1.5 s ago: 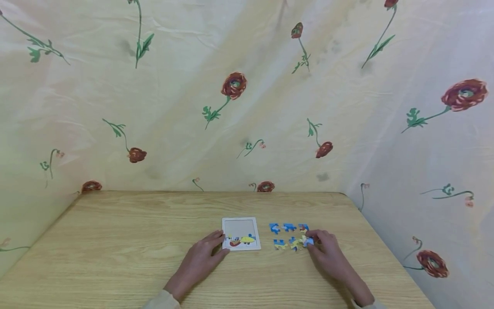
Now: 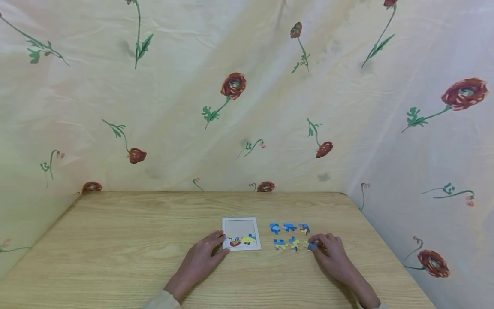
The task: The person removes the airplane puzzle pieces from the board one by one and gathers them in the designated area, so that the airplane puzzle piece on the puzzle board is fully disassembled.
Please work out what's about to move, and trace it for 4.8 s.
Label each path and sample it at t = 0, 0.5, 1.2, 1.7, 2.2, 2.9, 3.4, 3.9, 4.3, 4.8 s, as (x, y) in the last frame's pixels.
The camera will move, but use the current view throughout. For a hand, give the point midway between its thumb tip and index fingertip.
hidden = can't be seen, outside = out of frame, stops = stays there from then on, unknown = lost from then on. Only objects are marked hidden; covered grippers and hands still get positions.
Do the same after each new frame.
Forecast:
right hand: (318, 245) (318, 245) (319, 243) (308, 238) (285, 236) (253, 237) (239, 240) stops

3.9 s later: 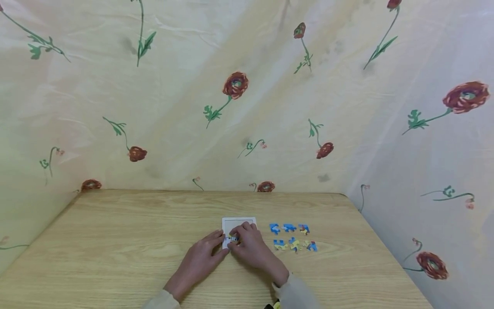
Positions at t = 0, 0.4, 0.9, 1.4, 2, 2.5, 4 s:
white corner puzzle piece with red patch: (230, 241) (230, 240) (230, 240) (229, 240) (235, 241) (246, 243) (275, 257)
right hand: (237, 241) (238, 240) (237, 239) (237, 238) (243, 239) (254, 241) (282, 253)

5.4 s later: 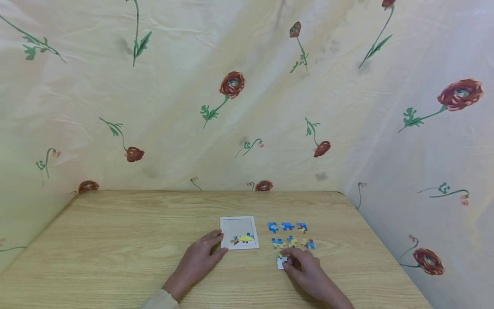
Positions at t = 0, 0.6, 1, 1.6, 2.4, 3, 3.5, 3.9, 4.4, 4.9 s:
right hand: (288, 261) (290, 262) (291, 255) (281, 243) (261, 240) (250, 239) (246, 239) stops

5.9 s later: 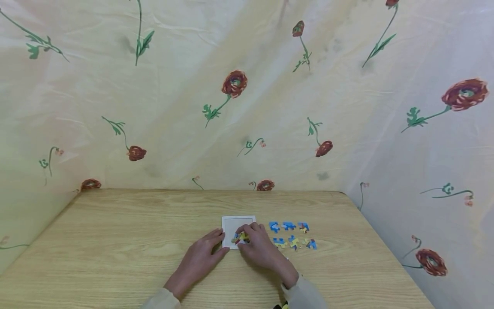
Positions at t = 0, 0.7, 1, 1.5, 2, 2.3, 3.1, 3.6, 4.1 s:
yellow, red and white puzzle piece: (240, 238) (240, 238) (240, 238) (244, 238) (251, 239) (255, 240) (268, 244) (276, 246) (283, 249)
right hand: (246, 240) (247, 239) (247, 238) (251, 238) (259, 239) (263, 241) (275, 243) (283, 245) (290, 248)

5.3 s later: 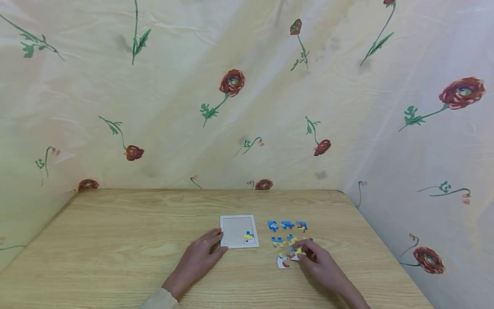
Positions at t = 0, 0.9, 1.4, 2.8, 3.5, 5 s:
right hand: (303, 252) (306, 256) (306, 259) (309, 260) (310, 260) (284, 244)

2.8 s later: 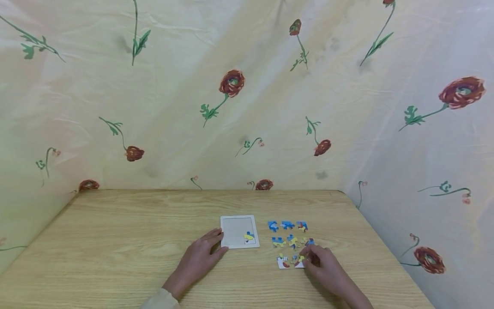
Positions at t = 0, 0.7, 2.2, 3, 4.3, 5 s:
right hand: (309, 260) (310, 260) (284, 244) (271, 240) (256, 237) (256, 236)

